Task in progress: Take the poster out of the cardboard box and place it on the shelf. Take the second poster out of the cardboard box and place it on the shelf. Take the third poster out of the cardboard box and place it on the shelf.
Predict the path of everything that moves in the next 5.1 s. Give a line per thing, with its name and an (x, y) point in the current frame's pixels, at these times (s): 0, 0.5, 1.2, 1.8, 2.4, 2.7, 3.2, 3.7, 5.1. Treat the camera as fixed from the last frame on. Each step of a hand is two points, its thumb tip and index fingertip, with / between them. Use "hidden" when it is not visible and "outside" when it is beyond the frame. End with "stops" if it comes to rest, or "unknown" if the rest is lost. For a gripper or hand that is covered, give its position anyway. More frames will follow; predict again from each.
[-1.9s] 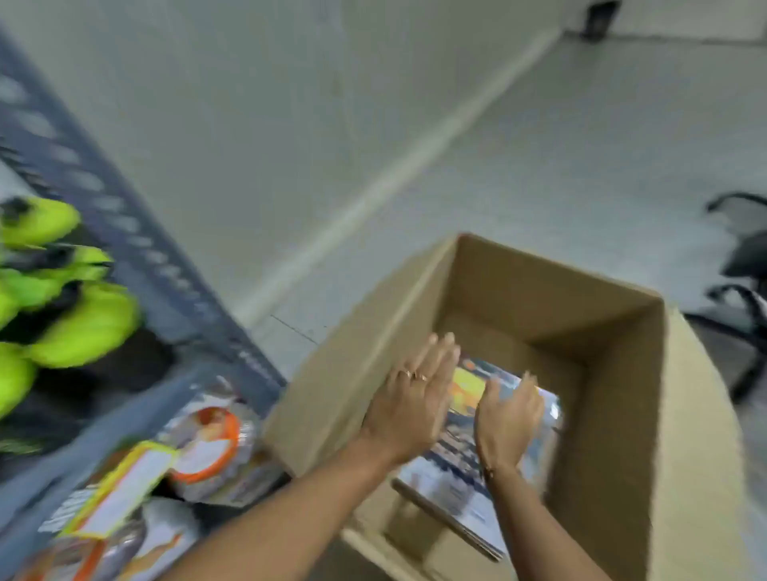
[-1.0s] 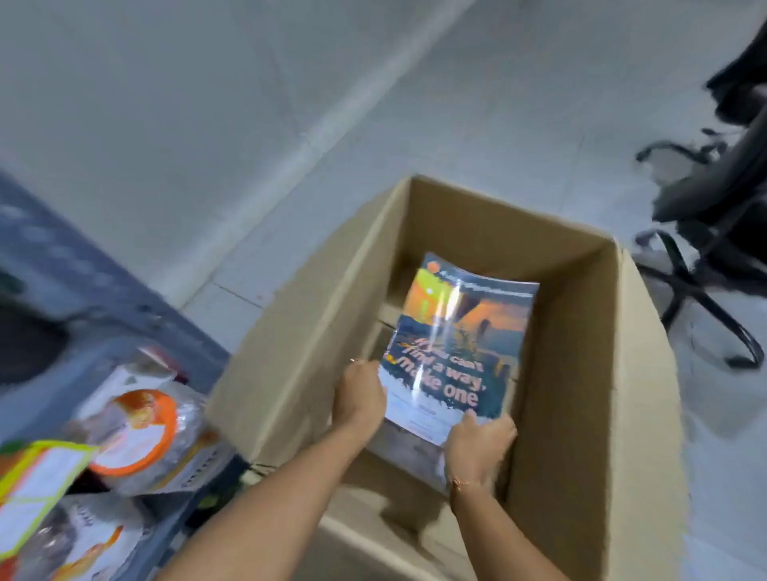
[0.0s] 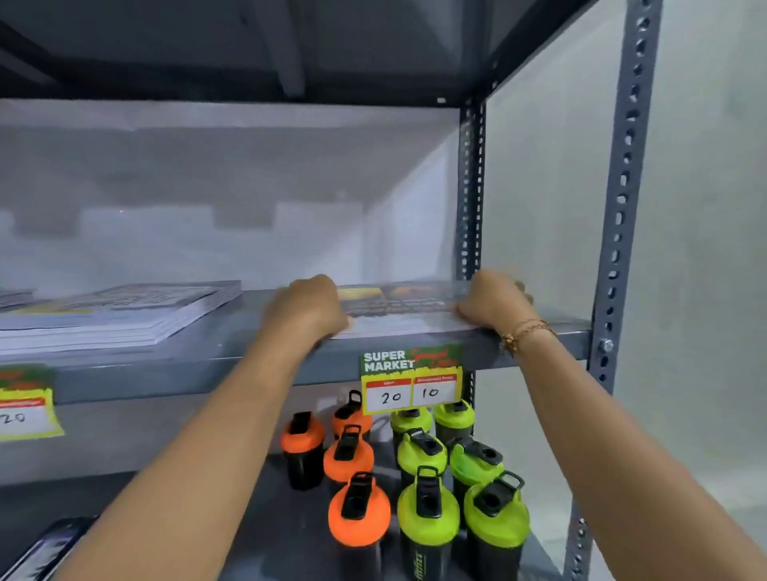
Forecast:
sunset poster reading 'If you can't find a way, make one': (401, 308) hidden hidden hidden (396, 325) hidden hidden hidden hidden
sunset poster reading 'If you can't find a way, make one': outside outside outside outside (393, 293) (415, 308) hidden hidden hidden
colorful poster reading 'Present is a gift, open it': hidden hidden hidden hidden hidden hidden outside outside (478, 329)
left hand: (344, 323)/(326, 322) outside outside (642, 568)/(604, 504) (321, 301)/(316, 301) (335, 284)/(327, 284) outside outside (446, 306)/(437, 294)
right hand: (458, 303)/(469, 302) outside outside outside (463, 288)/(465, 286) (484, 263)/(489, 260) outside outside (577, 310)/(561, 292)

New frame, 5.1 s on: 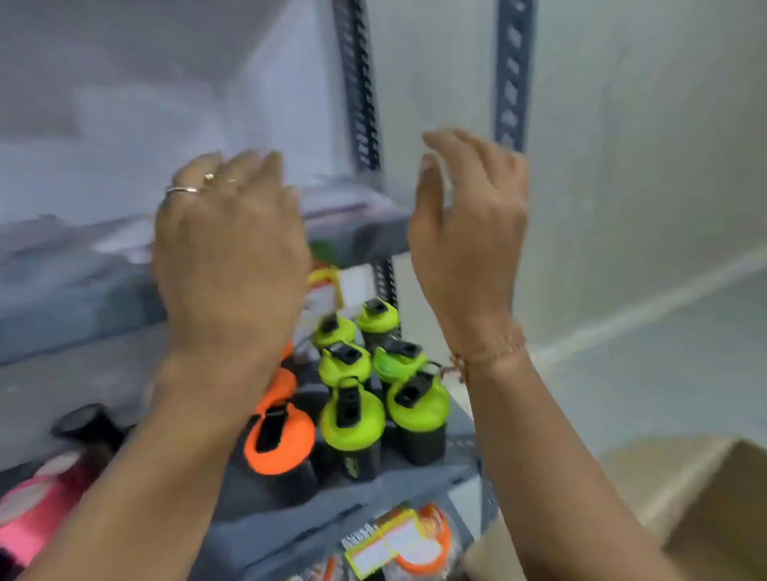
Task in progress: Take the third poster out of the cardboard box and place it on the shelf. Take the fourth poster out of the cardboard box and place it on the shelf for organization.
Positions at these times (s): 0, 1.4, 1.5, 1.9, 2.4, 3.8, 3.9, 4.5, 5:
colorful poster reading 'Present is a gift, open it': hidden outside outside outside (228, 185) stops
left hand: (278, 179)/(269, 165) (626, 555)/(659, 524) (574, 483)/(585, 434) (115, 199)/(46, 131) (131, 187)/(131, 187) (133, 203)/(130, 202) (134, 203)/(128, 197) (131, 211)/(112, 193) (130, 214)/(101, 197)
right hand: (452, 153)/(434, 134) outside outside (391, 114)/(426, 70) (313, 153)/(334, 191) (325, 179)/(339, 169) (326, 178)/(340, 169) (328, 181)/(340, 163) (333, 184)/(348, 163)

